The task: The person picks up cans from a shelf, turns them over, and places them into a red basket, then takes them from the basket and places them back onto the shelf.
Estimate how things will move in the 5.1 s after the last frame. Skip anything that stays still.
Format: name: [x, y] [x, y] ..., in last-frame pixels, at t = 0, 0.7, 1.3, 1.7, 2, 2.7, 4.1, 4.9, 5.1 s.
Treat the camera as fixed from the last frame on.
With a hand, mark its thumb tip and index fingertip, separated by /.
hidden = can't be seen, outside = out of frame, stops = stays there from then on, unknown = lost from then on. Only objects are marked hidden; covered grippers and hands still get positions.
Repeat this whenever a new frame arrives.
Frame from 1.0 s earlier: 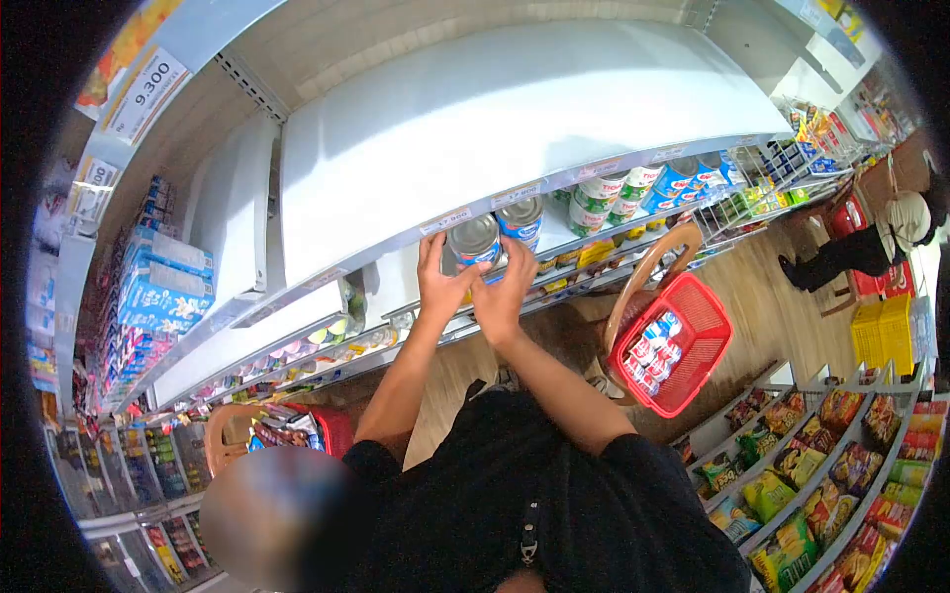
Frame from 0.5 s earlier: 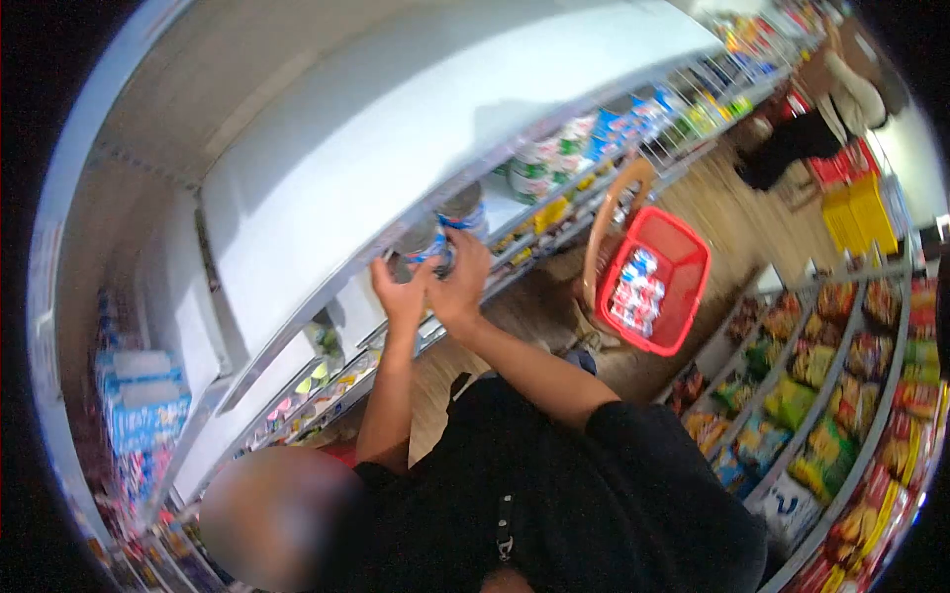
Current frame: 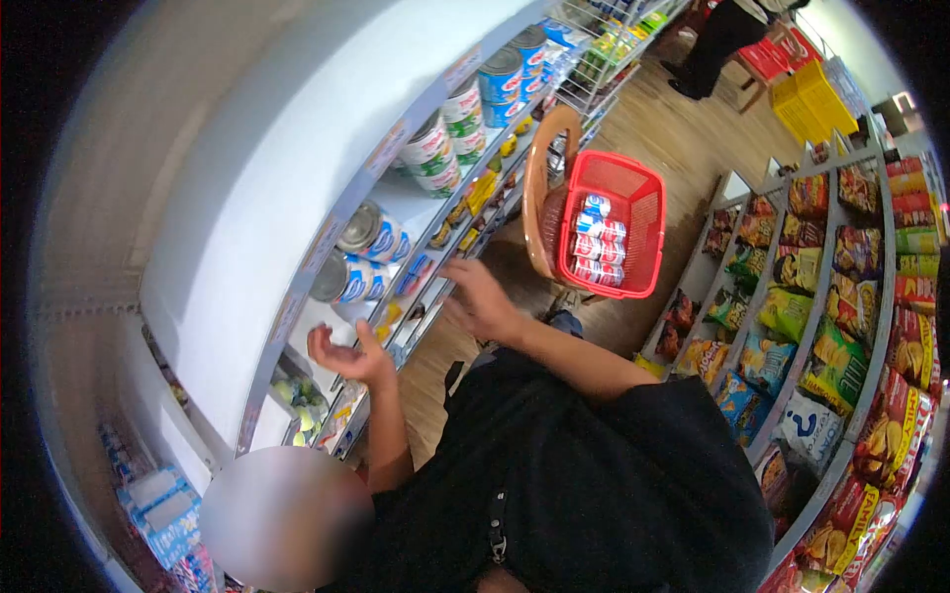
blue and white milk can: [595, 206] [595, 206] [596, 204] [614, 193] [638, 195] [604, 209] [401, 251] [388, 252] [383, 246]
left hand: [361, 311]/[316, 318] [615, 217]/[602, 200] [591, 211]/[592, 189] [612, 198]/[600, 172] [637, 188]/[611, 186] [621, 216]/[578, 190] [428, 266]/[376, 266] [415, 278]/[377, 273] [413, 279]/[379, 272]
right hand: [445, 299]/[439, 266] [622, 223]/[628, 205] [599, 212]/[602, 189] [613, 200]/[617, 193] [636, 198]/[649, 188] [604, 238]/[609, 200] [404, 272]/[412, 217] [392, 275]/[401, 223] [389, 271]/[394, 220]

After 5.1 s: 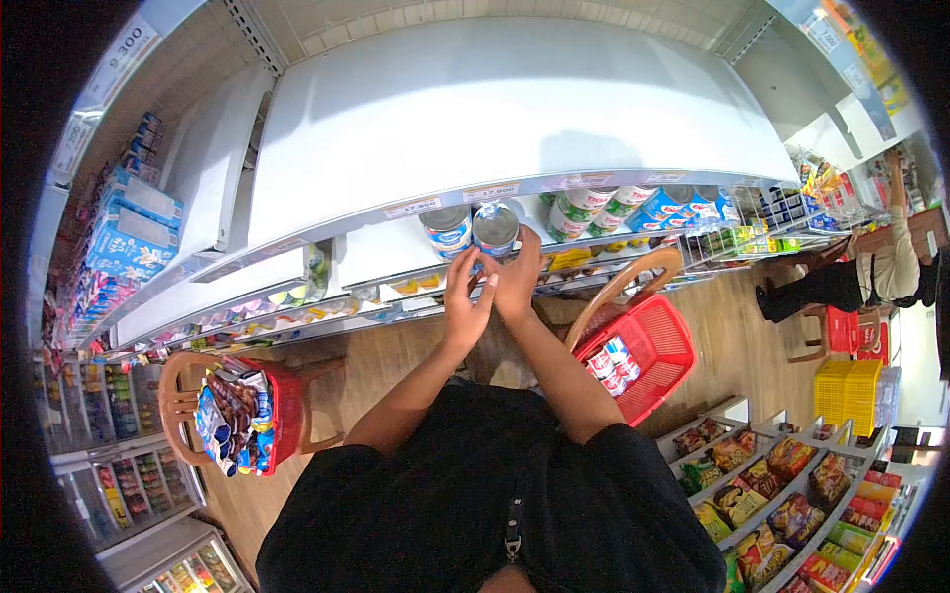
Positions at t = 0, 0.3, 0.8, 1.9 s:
left hand: [494, 273]/[475, 245] [494, 274]/[478, 246] [502, 282]/[492, 257] [626, 342]/[602, 343]
right hand: [481, 251]/[518, 222] [483, 243]/[518, 217] [502, 256]/[545, 228] [621, 354]/[631, 342]

